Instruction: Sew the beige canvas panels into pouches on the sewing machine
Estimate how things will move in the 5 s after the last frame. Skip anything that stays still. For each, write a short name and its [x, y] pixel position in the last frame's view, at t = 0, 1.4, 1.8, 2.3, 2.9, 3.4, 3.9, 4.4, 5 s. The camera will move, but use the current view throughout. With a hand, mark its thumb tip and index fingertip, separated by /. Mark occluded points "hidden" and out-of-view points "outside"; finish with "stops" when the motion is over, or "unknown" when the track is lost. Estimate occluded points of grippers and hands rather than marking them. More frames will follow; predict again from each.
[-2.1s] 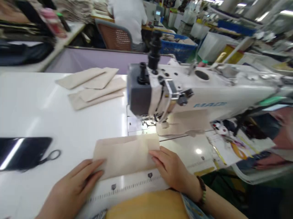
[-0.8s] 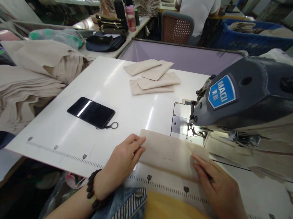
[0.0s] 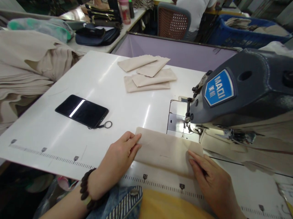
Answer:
beige canvas panel: [167, 151] [163, 150] [168, 151] [165, 147] [162, 149] [174, 126] [176, 120] [177, 120] [178, 117]
left hand: [139, 142]/[142, 135] [141, 142]/[141, 136] [144, 147]/[156, 142] [169, 160]/[165, 137] [152, 160]/[155, 146] [175, 133]/[176, 130] [181, 134]/[181, 127] [181, 132]/[180, 128] [182, 146]/[180, 145]
right hand: [194, 161]/[188, 153] [194, 156]/[187, 151] [192, 154]/[195, 148] [167, 164]/[166, 146] [168, 163]/[166, 146] [192, 146]/[181, 140] [196, 142]/[186, 137] [195, 141]/[186, 137] [195, 149]/[187, 146]

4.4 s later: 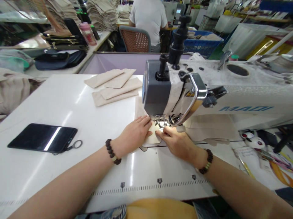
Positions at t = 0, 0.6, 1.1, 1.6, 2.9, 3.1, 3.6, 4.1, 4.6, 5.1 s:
beige canvas panel: [146, 121] [146, 118] [143, 110] [141, 105] [129, 130] [130, 125] [129, 118] [135, 128] [142, 140] [147, 123]
left hand: [153, 131]/[152, 128] [154, 143]/[154, 144] [154, 132]/[155, 132] [153, 127]/[153, 129] [153, 140]/[156, 137] [153, 134]/[156, 132] [151, 127]/[155, 127] unknown
right hand: [165, 136]/[158, 134] [164, 142]/[160, 142] [164, 134]/[157, 128] [165, 134]/[158, 128] [165, 140]/[160, 139] [165, 137]/[159, 132] [166, 136]/[158, 129] [166, 136]/[159, 130] [166, 137]/[159, 133] [166, 140]/[160, 139]

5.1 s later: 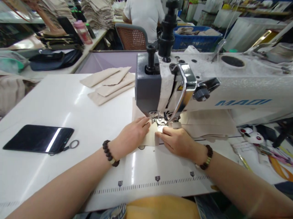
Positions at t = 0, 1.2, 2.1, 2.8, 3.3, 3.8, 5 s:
beige canvas panel: [144, 121] [140, 117] [137, 105] [127, 137] [127, 129] [125, 118] [111, 103]
left hand: [149, 129]/[150, 128] [152, 137]/[153, 137] [150, 124]/[150, 127] [155, 149]/[157, 150] unknown
right hand: [163, 138]/[158, 137] [162, 137]/[156, 135] [161, 133]/[154, 126] [165, 147]/[161, 148] [162, 141]/[158, 140] [163, 134]/[155, 126] unknown

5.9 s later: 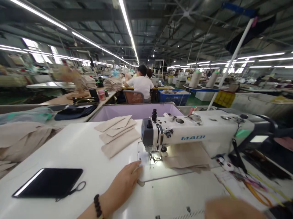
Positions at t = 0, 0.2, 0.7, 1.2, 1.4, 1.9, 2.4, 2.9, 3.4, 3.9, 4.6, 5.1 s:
beige canvas panel: [187, 156] [187, 156] [185, 155] [191, 167] [189, 186] outside [146, 188] [144, 189] [143, 189] [142, 189] [140, 188] [140, 188]
left hand: [137, 175]/[143, 169] [139, 177]/[144, 171] [139, 177]/[145, 170] [144, 180]/[151, 166] [162, 194]/[172, 178] outside [119, 198]/[124, 201] [116, 196]/[119, 180] [118, 192]/[122, 186] [117, 192]/[121, 185] [120, 189]/[122, 185] [119, 190]/[122, 186]
right hand: [190, 176]/[187, 165] [189, 162]/[189, 165] [178, 153]/[178, 157] [203, 189]/[197, 190] outside outside [165, 191]/[171, 163] [164, 190]/[160, 183] [162, 188]/[160, 184] [160, 188]/[160, 185] [162, 188]/[159, 184] [162, 187]/[159, 183]

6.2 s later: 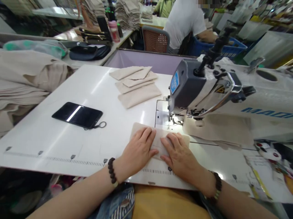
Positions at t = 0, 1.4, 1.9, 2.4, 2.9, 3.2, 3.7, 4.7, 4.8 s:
beige canvas panel: [159, 142] [162, 115] [162, 115] [162, 113] [160, 108] [160, 103] [160, 103] [146, 125] [146, 124]
left hand: [159, 151]/[156, 132] [167, 128]/[167, 121] [167, 126]/[167, 121] [168, 130]/[168, 128] [169, 129]/[169, 131] [170, 125]/[169, 125] [168, 124]/[169, 122] [171, 139]/[171, 141] [170, 137]/[171, 138]
right hand: [161, 154]/[160, 140] [177, 132]/[170, 129] [177, 132]/[170, 128] [177, 134]/[171, 131] [177, 132]/[170, 127] [177, 130]/[170, 125] [177, 130]/[170, 124] [178, 139]/[174, 141] [178, 137]/[173, 139]

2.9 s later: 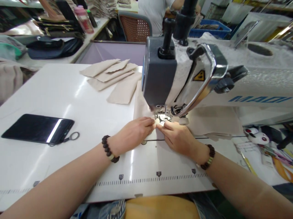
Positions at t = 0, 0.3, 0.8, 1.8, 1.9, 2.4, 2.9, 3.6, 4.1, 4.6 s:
beige canvas panel: [143, 107] [142, 101] [142, 101] [127, 130] [127, 128] [127, 115] [125, 110] [125, 115] [146, 124] [146, 115]
left hand: [155, 129]/[155, 131] [155, 125]/[156, 125] [154, 124]/[155, 121] [157, 142]/[159, 142] [156, 140]/[158, 140] [152, 125]/[157, 125] [153, 121]/[157, 120] [110, 102]/[118, 79] [150, 137]/[151, 134] [151, 126]/[152, 124]
right hand: [164, 132]/[157, 127] [164, 129]/[157, 125] [164, 129]/[157, 124] [165, 140]/[161, 142] [164, 138]/[161, 140] [165, 130]/[157, 123] [165, 130]/[158, 124] [165, 131]/[158, 124] [164, 135]/[159, 135] [163, 133]/[157, 130]

